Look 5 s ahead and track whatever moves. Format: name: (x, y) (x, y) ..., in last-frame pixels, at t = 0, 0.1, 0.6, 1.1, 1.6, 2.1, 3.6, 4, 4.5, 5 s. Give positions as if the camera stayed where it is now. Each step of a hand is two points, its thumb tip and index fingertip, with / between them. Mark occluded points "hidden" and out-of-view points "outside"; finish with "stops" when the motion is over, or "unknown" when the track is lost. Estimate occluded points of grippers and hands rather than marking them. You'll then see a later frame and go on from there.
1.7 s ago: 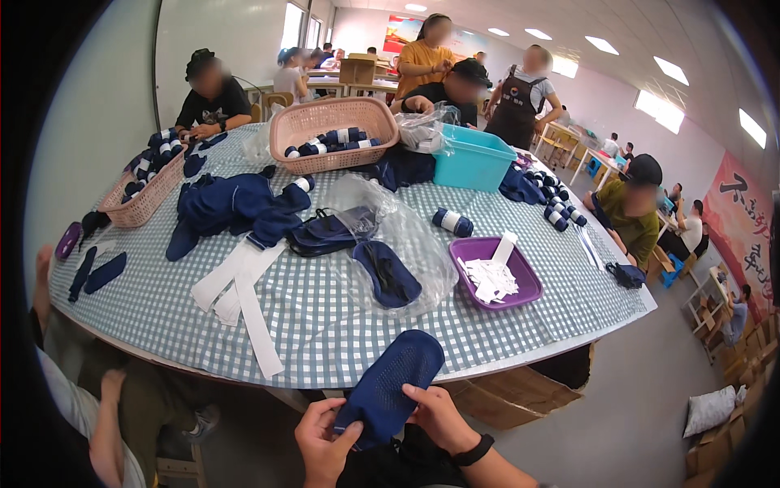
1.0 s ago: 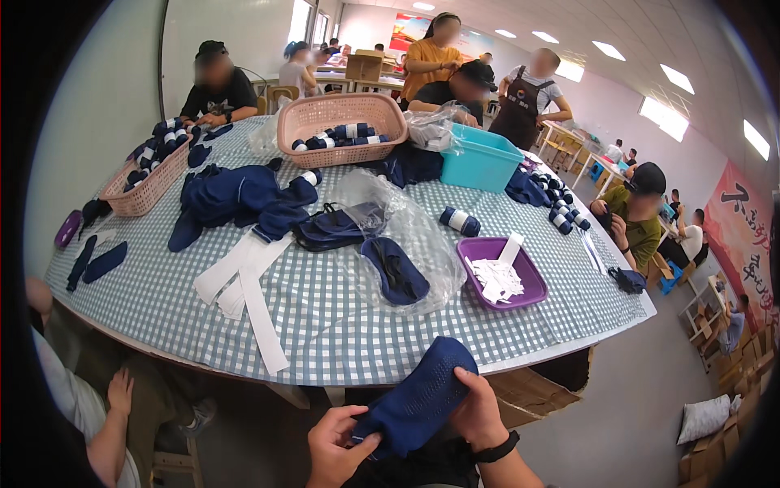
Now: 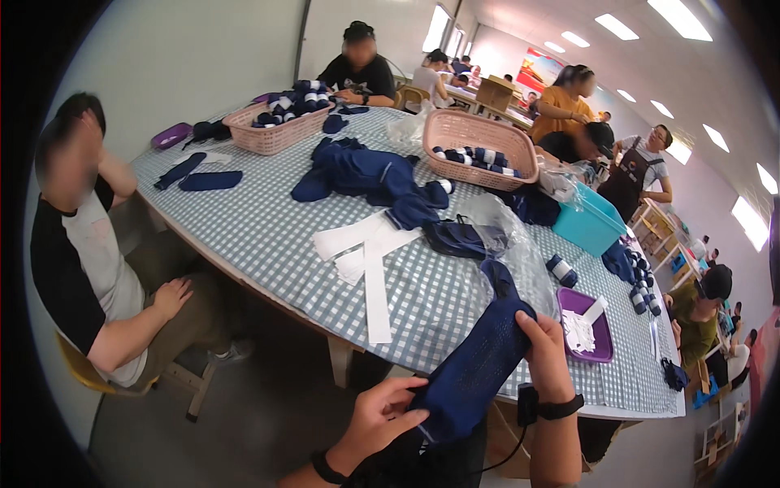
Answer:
navy blue socks with grip dots: (473, 370) (466, 357) (450, 326) (445, 327) (446, 327) (446, 327) (450, 320) stops
left hand: (423, 412)/(419, 377) (421, 395)/(415, 364) (436, 351)/(426, 336) (436, 350)/(431, 337) (438, 357)/(436, 339) (440, 369)/(441, 357) (411, 354)/(422, 342) (413, 360)/(424, 349) (409, 350)/(417, 339) (412, 343)/(414, 333)
right hand: (519, 312)/(505, 322) (510, 298)/(497, 310) (493, 323)/(493, 301) (448, 380)/(452, 363) (455, 367)/(458, 359) (465, 357)/(462, 348) (432, 357)/(434, 350) (432, 358)/(436, 351) (431, 360)/(434, 354) (434, 362)/(436, 345)

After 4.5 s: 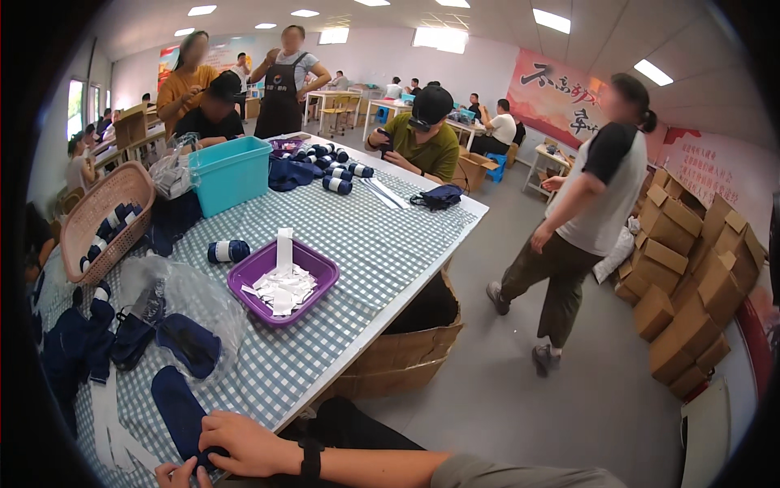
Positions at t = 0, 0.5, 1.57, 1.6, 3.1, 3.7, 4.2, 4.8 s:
right hand: (216, 457)/(212, 450) (216, 461)/(201, 446) (208, 454)/(210, 446) (207, 455)/(209, 447) (208, 451)/(213, 443) (204, 446)/(211, 441) stops

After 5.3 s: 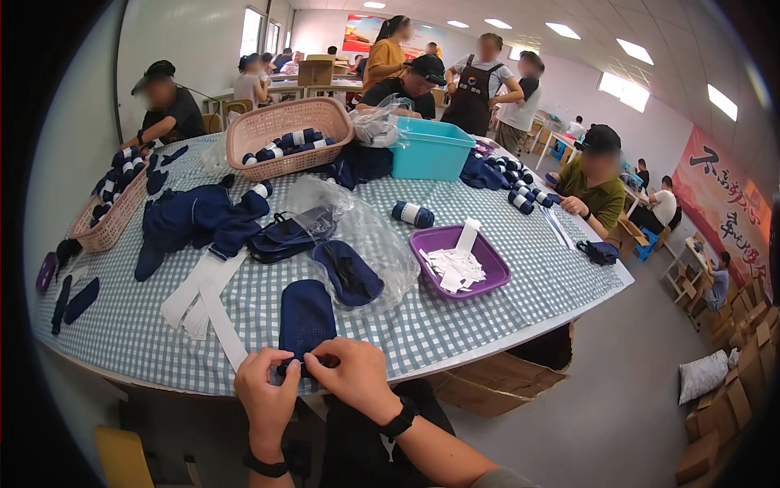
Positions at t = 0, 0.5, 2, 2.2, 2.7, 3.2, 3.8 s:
left hand: (293, 365)/(286, 359) (295, 364)/(287, 359) (300, 362)/(287, 353) (298, 363)/(287, 353) (294, 369)/(299, 366) (297, 379)/(302, 360) (310, 380)/(306, 365)
right hand: (309, 357)/(318, 354) (311, 355)/(319, 354) (312, 354)/(321, 353) (311, 354)/(320, 352) (312, 356)/(317, 349) (313, 354)/(319, 352) (324, 380)/(323, 364)

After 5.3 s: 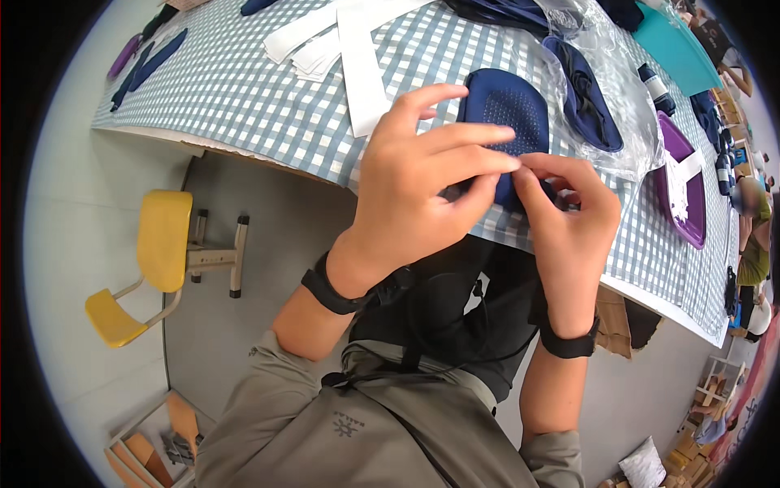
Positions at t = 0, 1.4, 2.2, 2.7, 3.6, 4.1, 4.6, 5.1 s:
navy blue socks with grip dots: (505, 132) (508, 149) (497, 146) (487, 171) (467, 310) (472, 306) (449, 288) (452, 302)
left hand: (478, 168)/(498, 163) (497, 165)/(487, 142) (483, 175)/(487, 156) (456, 239)/(470, 240) (459, 332)/(463, 329) (461, 311)/(467, 307) (446, 303)/(452, 294) (433, 313)/(438, 302)
right hand: (524, 171)/(531, 164) (538, 163)/(539, 180) (516, 198)/(515, 178) (506, 228)/(504, 196) (457, 336)/(454, 336) (468, 320)/(469, 315) (448, 303)/(449, 301) (447, 324)/(455, 314)

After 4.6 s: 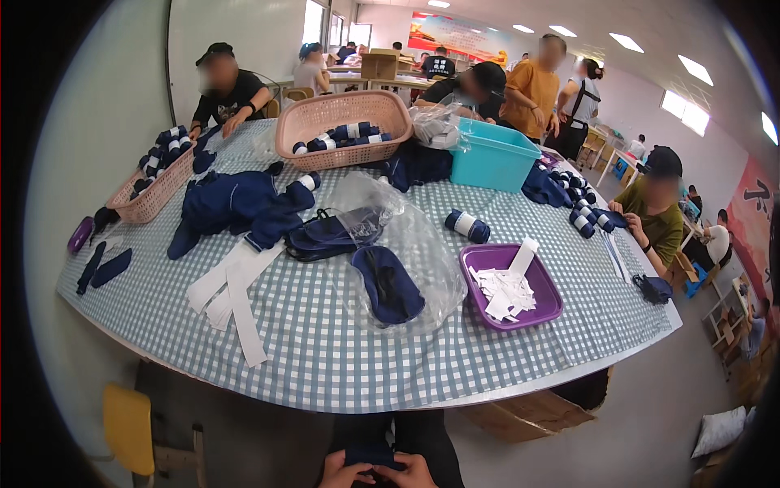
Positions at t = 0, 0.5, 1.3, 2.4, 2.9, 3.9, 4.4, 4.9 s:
navy blue socks with grip dots: (370, 454) (376, 463) (369, 458) (377, 466) (372, 466) (395, 466) (436, 474) (443, 475)
navy eye mask with black straps: (388, 284) (388, 284) (388, 284) (388, 284) (388, 284) (388, 284) (388, 284) (370, 326)
left hand: (368, 464)/(372, 457) (366, 476)/(367, 467) (367, 462)/(368, 460) (371, 468)/(373, 461) (368, 470)/(369, 463) (358, 461)/(357, 462) (401, 335)/(405, 307) (347, 363)/(368, 346)
right hand: (378, 465)/(379, 464) (376, 479)/(380, 470) (376, 465)/(377, 461) (380, 468)/(377, 454) (378, 470)/(375, 461) (399, 465)/(394, 460) (437, 477)/(437, 469) (444, 475)/(443, 467)

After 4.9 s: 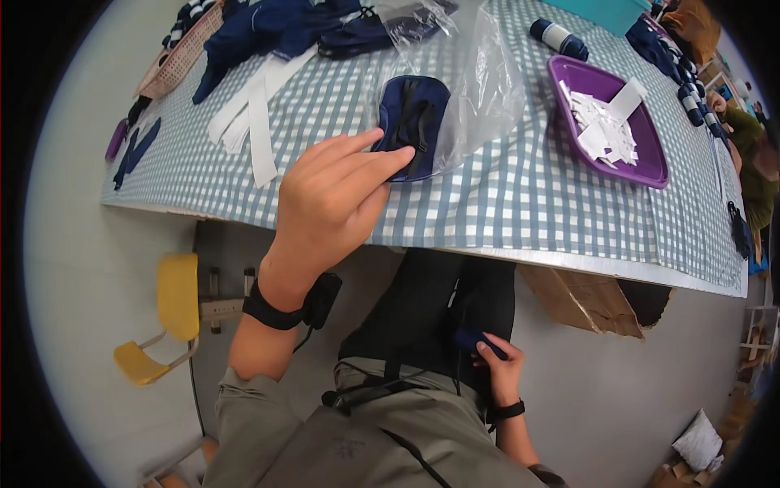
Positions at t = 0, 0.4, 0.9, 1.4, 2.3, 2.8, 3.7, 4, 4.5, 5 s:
navy blue socks with grip dots: (478, 344) (473, 342) (408, 298) (357, 154) (351, 182) (352, 172) (359, 162) (364, 134) hidden hidden
navy eye mask with black straps: (412, 127) (386, 162) (363, 154) (360, 172) (355, 146) (363, 135) (373, 132) (369, 132) (367, 130) (353, 117)
left hand: (375, 176)/(404, 153) (341, 201)/(363, 189) (346, 215)/(358, 208) (345, 226)/(358, 212) (336, 226)/(335, 214) (338, 218)/(333, 207) (341, 167)/(343, 148) (355, 139)/(363, 111) (340, 168)/(355, 131) (347, 152)/(359, 88)
right hand: (479, 344)/(481, 333) (471, 348)/(478, 334) (408, 344)/(411, 302) (376, 171)/(369, 143) (367, 194)/(358, 173) (370, 193)/(363, 173) (371, 176)/(371, 160) (376, 140)/(384, 137) (385, 123)/(393, 127) (360, 143)/(359, 132)

